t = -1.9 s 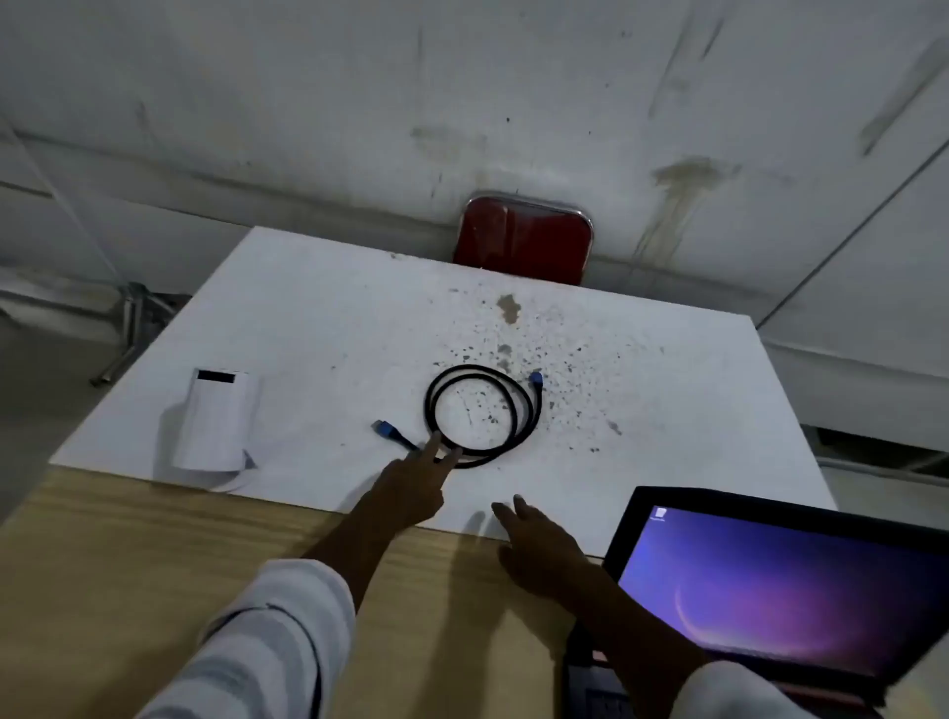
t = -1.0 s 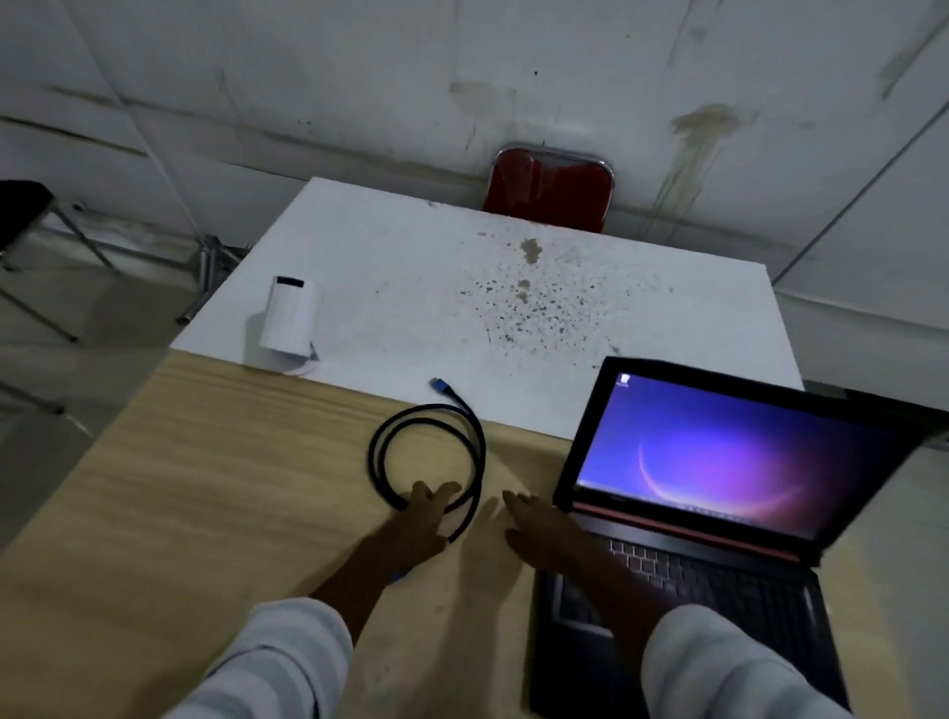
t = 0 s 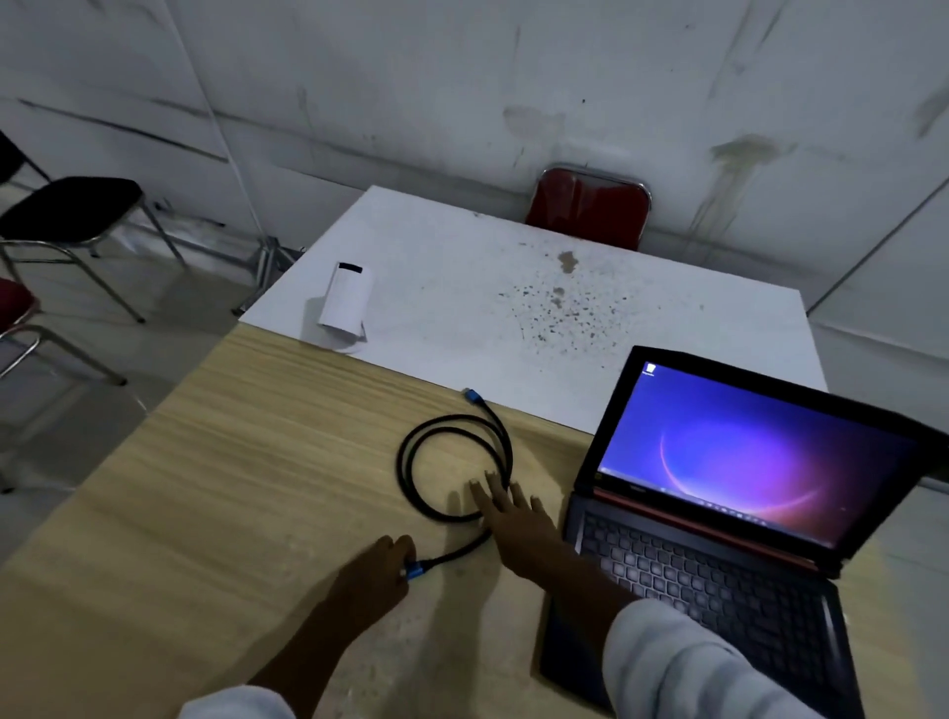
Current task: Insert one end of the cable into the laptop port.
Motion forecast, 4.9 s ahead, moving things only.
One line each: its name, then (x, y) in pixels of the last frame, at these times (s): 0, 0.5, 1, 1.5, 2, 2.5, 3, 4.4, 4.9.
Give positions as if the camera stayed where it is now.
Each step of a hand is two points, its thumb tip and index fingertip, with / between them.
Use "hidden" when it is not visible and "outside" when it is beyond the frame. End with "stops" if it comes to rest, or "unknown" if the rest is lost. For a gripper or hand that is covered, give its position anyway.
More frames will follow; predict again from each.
black cable with blue connectors: (455, 474) (451, 484) (432, 424) (453, 477) (464, 486) (474, 475) (476, 467) (480, 459) (479, 460)
left hand: (405, 571)/(410, 559) (410, 493)/(403, 510) (403, 418)/(402, 425) (463, 540)/(465, 516) (440, 536)/(448, 529) (517, 540)/(520, 524) (526, 529)/(532, 511) (535, 533)/(543, 522) (531, 534)/(540, 527)
right hand: (509, 531)/(479, 479) (505, 576)/(491, 542) (500, 483)/(484, 465) (539, 502)/(528, 489) (559, 550)/(549, 533) (578, 554)/(575, 511) (556, 572)/(578, 499) stops

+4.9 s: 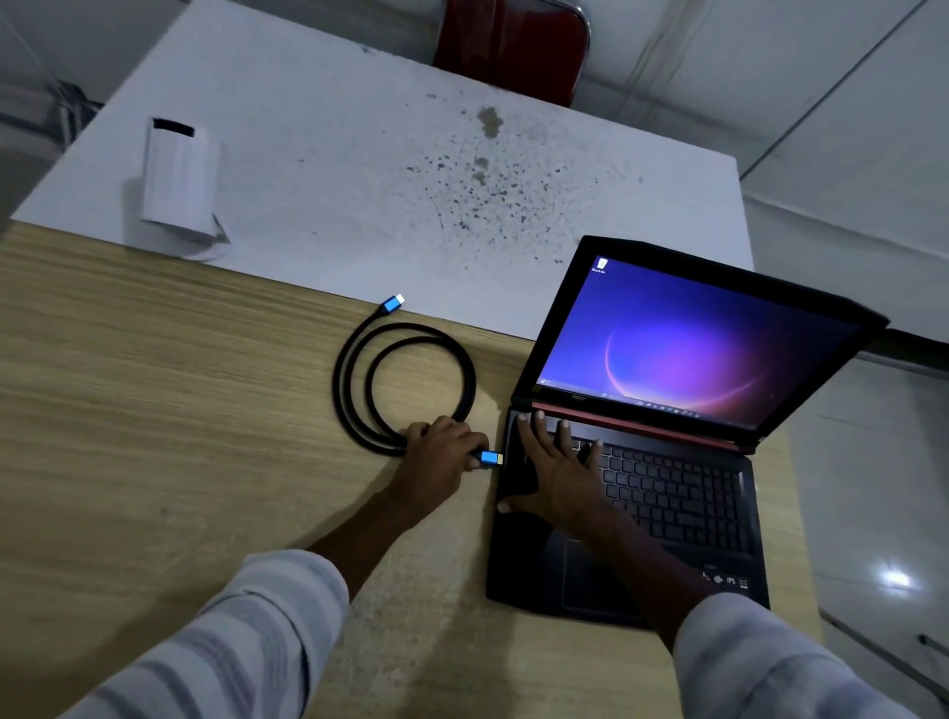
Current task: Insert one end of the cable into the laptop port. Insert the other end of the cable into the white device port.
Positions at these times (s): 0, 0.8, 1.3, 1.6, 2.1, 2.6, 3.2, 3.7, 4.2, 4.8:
white cylindrical mini projector: (179, 179) (179, 179) (179, 179) (179, 179) (179, 179) (179, 179) (179, 179) (180, 174) (239, 226) (253, 244)
left hand: (470, 461)/(479, 453) (476, 470)/(483, 454) (467, 474)/(486, 456) (469, 473)/(487, 456) (468, 476)/(486, 458) (471, 464)/(485, 439) (246, 298)/(256, 276) (222, 217)/(167, 141) (273, 271)/(224, 193) (290, 340)/(275, 306)
right hand: (498, 504)/(524, 413) (498, 503)/(525, 414) (498, 504)/(524, 413) (498, 505)/(524, 413) (498, 505)/(523, 413) (498, 507)/(525, 414) (387, 378)/(396, 335) (356, 353)/(362, 299) (302, 414)/(289, 367) (370, 361)/(365, 325)

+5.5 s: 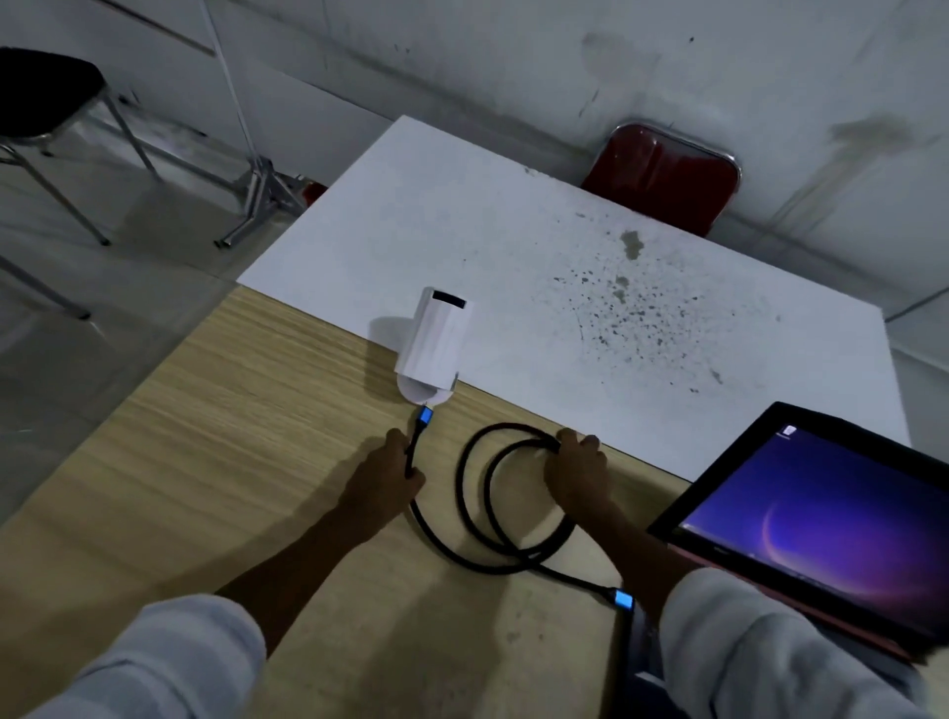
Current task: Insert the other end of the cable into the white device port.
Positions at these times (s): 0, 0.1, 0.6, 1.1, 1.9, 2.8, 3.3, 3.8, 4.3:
black cable with blue connectors: (503, 501) (503, 504) (476, 505) (474, 497) (497, 511) (504, 516) stops
white cylindrical mini projector: (433, 342) (433, 342) (433, 342) (428, 342) (492, 385) stops
left hand: (419, 472)/(407, 455) (423, 474)/(414, 455) (409, 452)/(405, 441) (397, 421)/(402, 410) (447, 431)/(448, 437) (470, 423)/(479, 436) (473, 421)/(478, 431) (477, 424)/(474, 429) (474, 423)/(475, 423)
right hand: (557, 462)/(559, 441) (557, 471)/(558, 451) (501, 428)/(496, 404) (414, 387)/(422, 301) (491, 423)/(489, 340) (497, 425)/(481, 354) stops

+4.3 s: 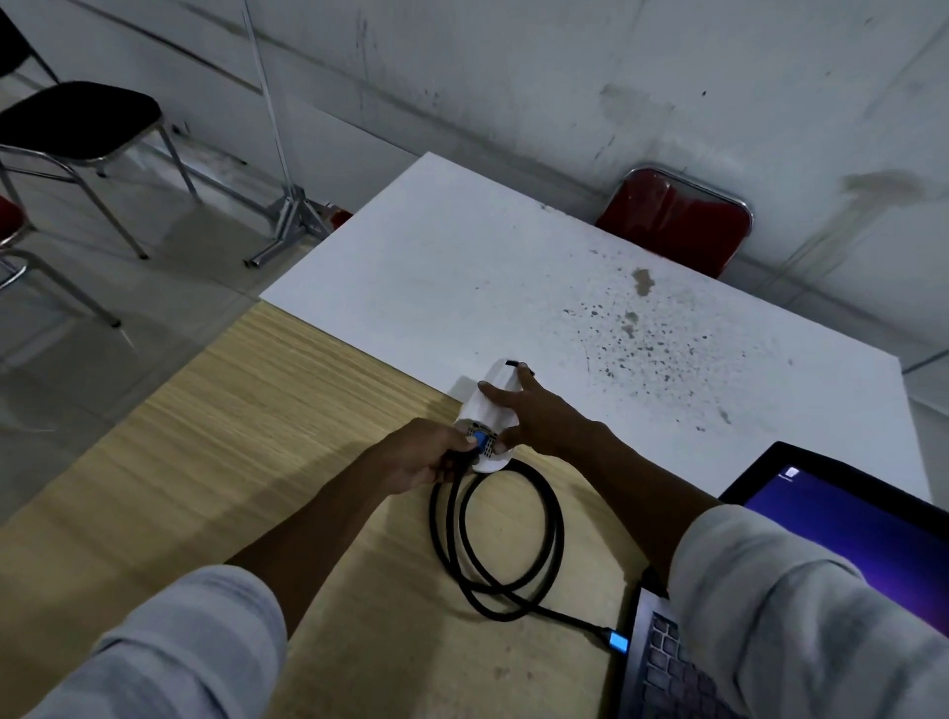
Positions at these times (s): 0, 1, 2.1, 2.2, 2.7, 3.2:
black cable with blue connectors: (498, 540) (498, 539) (502, 539) (503, 541) (513, 519) (515, 517)
white cylindrical mini projector: (492, 411) (493, 410) (495, 405) (494, 405) (502, 374) (507, 375)
left hand: (474, 444)/(476, 445) (476, 440)/(478, 438) (474, 449)/(467, 398) (475, 452)/(466, 396) (485, 419)/(475, 369) (486, 421)/(481, 369)
right hand: (495, 445)/(482, 380) (497, 445)/(486, 381) (488, 462)/(509, 357) (486, 466)/(507, 361) (492, 425)/(518, 330) (491, 430)/(528, 334)

